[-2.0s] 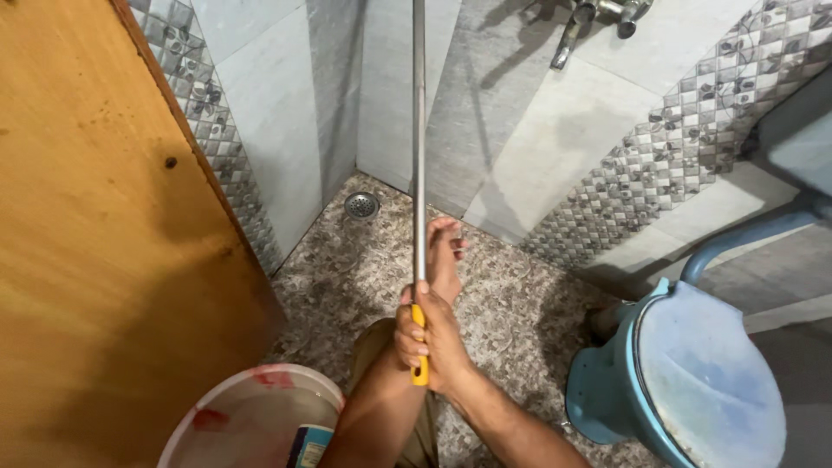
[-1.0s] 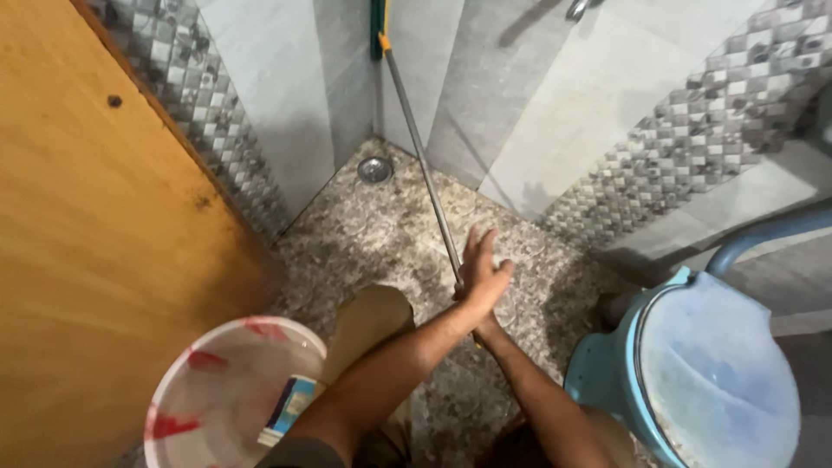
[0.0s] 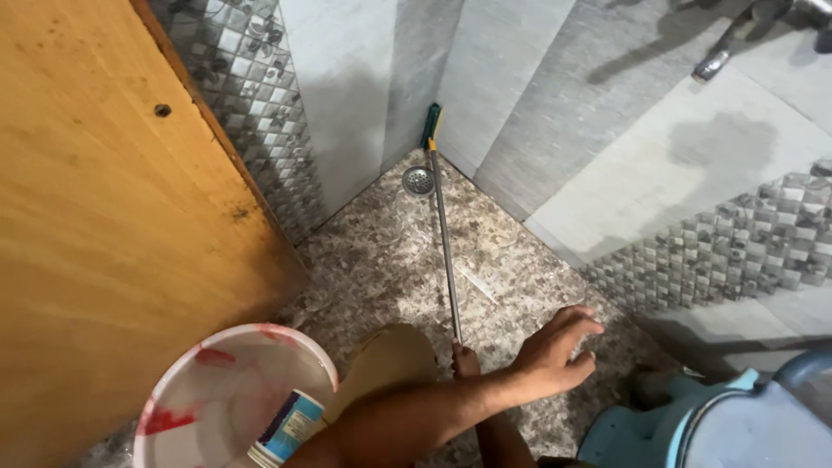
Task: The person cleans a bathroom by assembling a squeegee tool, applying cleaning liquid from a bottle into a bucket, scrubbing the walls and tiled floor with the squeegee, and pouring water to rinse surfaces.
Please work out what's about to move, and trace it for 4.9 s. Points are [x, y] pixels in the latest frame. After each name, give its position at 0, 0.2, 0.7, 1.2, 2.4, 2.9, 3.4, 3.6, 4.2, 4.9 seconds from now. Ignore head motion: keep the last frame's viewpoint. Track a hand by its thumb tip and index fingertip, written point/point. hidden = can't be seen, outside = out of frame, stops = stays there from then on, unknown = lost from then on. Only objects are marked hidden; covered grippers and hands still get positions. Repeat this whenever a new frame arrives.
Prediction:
long-handled green and yellow squeegee brush: [445, 237] [442, 236] [449, 227] [476, 213] [623, 152] [708, 134] [654, 134] [589, 138] [507, 157] [469, 190]
left hand: [589, 358]/[595, 330] [579, 347]/[584, 319] [566, 310]/[567, 273] [560, 295]/[551, 251] [645, 282]/[622, 200] [748, 270]/[701, 172] [713, 208]/[643, 153] [625, 238]/[585, 189] [530, 262]/[509, 232] [484, 279]/[467, 255]
right hand: [460, 344]/[461, 363] [458, 343]/[459, 364] [462, 335]/[461, 360] [509, 342]/[506, 355] [685, 366]/[665, 330] [804, 383]/[778, 305] [759, 378]/[742, 305] [639, 367]/[639, 313] [527, 345]/[533, 317] [479, 346]/[483, 328]

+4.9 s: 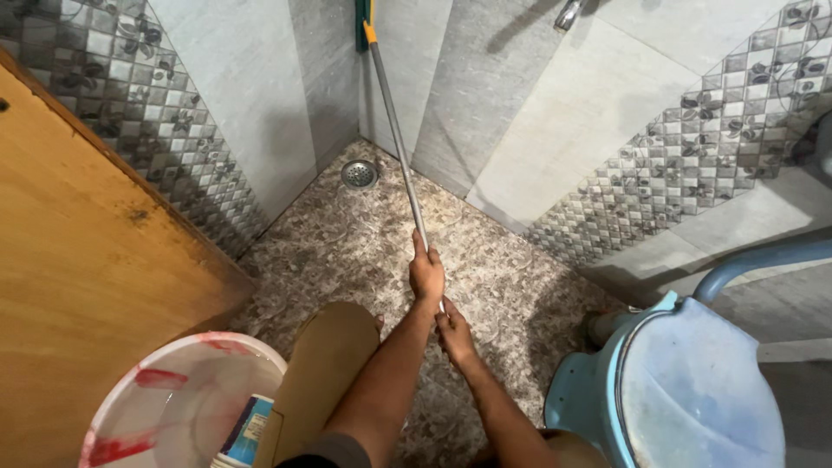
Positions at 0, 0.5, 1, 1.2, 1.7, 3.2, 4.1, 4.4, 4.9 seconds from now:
long-handled green and yellow squeegee brush: [404, 166] [399, 212] [390, 222] [393, 209] [481, 201] [554, 208] [478, 217] [424, 187] [558, 262]
left hand: [432, 249]/[414, 230] [421, 265]/[406, 249] [410, 264]/[403, 252] [414, 261]/[405, 246] [506, 300]/[481, 256] [566, 337]/[560, 282] [545, 318]/[516, 277] [513, 275]/[491, 249] [591, 412]/[594, 362]
right hand: [439, 313]/[441, 296] [428, 325]/[429, 309] [417, 327]/[418, 309] [421, 324]/[425, 306] [514, 373]/[518, 337] [575, 427]/[578, 392] [536, 375]/[535, 353] [496, 311]/[493, 310] [648, 459]/[644, 429]

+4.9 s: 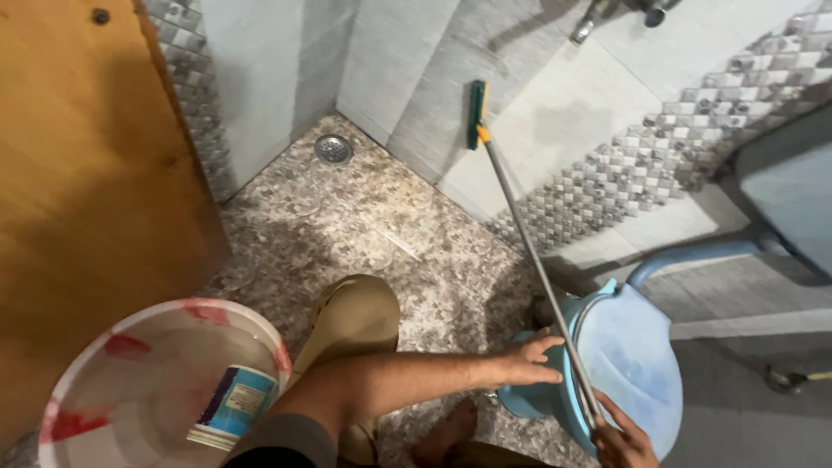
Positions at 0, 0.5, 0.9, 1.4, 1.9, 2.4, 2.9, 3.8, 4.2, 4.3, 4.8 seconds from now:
long-handled green and yellow squeegee brush: [530, 250] [506, 249] [426, 228] [407, 201] [488, 273] [479, 256] [448, 242] [488, 256] [511, 265] [519, 277] [565, 334]
left hand: [558, 375]/[559, 335] [541, 346]/[542, 312] [516, 289]/[516, 258] [512, 264]/[513, 244] [533, 387]/[542, 352] [516, 323]/[507, 309] [486, 324]/[488, 318] [442, 230]/[440, 246] [466, 230]/[463, 243] [490, 249]/[488, 266] [568, 343]/[552, 355]
right hand: [597, 415]/[594, 392] [571, 397]/[568, 376] [480, 283]/[464, 271] [448, 253]/[443, 234] [538, 324]/[520, 314] [481, 331]/[484, 310] [445, 386]/[442, 355] [454, 389]/[452, 360] [438, 389]/[434, 357] [437, 389]/[433, 357] [449, 370]/[451, 342]

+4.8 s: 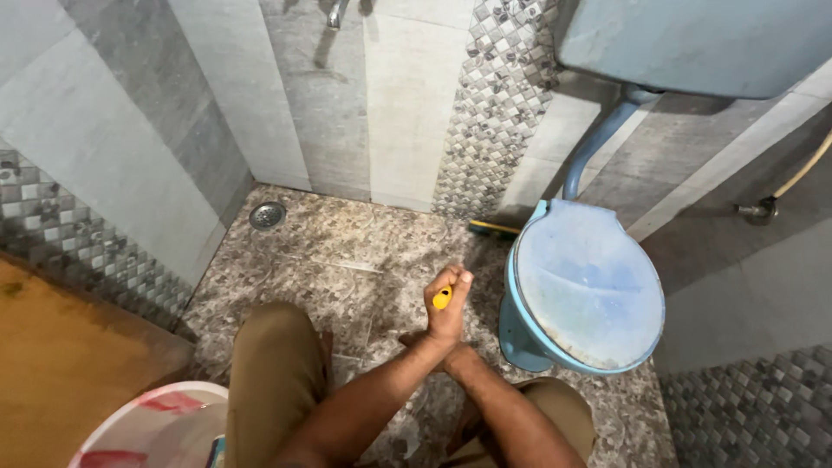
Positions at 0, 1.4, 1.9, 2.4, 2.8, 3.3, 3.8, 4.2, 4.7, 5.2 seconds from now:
long-handled green and yellow squeegee brush: [464, 270] [372, 238] [481, 264] [399, 354] [411, 286] [332, 345] [402, 283] [411, 276] [385, 241] [427, 245]
left hand: [469, 276]/[462, 293] [383, 248]/[377, 262] [493, 303]/[482, 310] [381, 370]/[358, 397] [408, 323]/[402, 333] [283, 379]/[288, 371] [419, 351]/[409, 352] [432, 355]/[421, 354] outside outside
right hand: [415, 352]/[410, 326] [403, 361]/[394, 337] [406, 349]/[404, 328] [406, 381]/[394, 352] [400, 374]/[402, 358] [405, 372]/[396, 346] [402, 345]/[403, 334] [395, 300]/[398, 288] [346, 293]/[357, 263] [389, 301]/[402, 279]

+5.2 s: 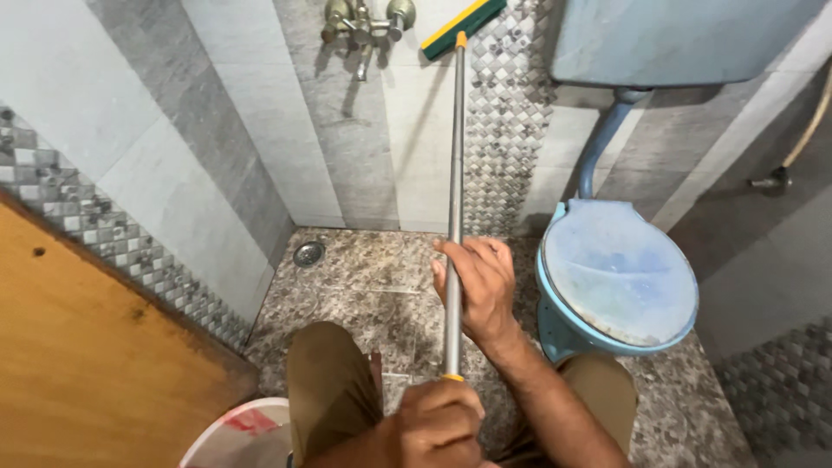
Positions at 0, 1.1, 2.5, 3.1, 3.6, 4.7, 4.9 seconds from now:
long-handled green and yellow squeegee brush: [456, 208] [489, 279] [501, 267] [423, 208] [464, 214] [450, 224] [454, 209]
left hand: [504, 467]/[457, 450] [540, 454]/[509, 446] [522, 351]/[502, 345] [440, 453]/[424, 440] outside/[452, 458] [425, 408]/[435, 390] [425, 372]/[426, 373]
right hand: [431, 262]/[439, 242] [484, 310]/[483, 304] [486, 274]/[488, 270] [397, 245]/[405, 226] [439, 256]/[449, 241] [423, 283]/[429, 263] [438, 288]/[446, 241]

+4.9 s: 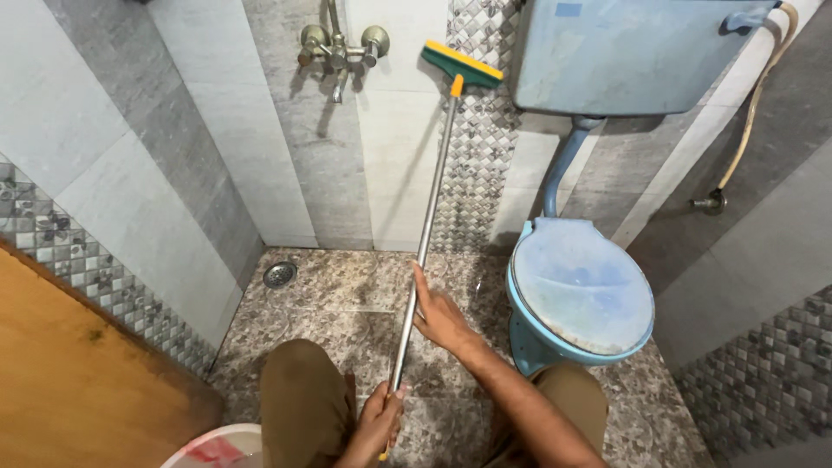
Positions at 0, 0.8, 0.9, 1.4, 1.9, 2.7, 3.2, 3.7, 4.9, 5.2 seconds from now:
long-handled green and yellow squeegee brush: [426, 234] [431, 176] [431, 221] [435, 99] [432, 134] [453, 112] [448, 178] [424, 69] [439, 168] [444, 148]
left hand: [402, 397]/[403, 398] [427, 327]/[433, 343] [425, 355]/[429, 376] [432, 266]/[440, 282] [433, 287]/[439, 290] [442, 270]/[448, 279] [438, 313]/[442, 322] [418, 202]/[426, 219] [438, 306]/[444, 320] [441, 295]/[447, 303]
right hand: [413, 311]/[420, 265] [446, 293]/[455, 263] [439, 297]/[452, 266] [444, 282]/[454, 256] [449, 281]/[466, 249] [454, 272]/[469, 241] [455, 268]/[469, 239] [450, 269]/[464, 238] stops

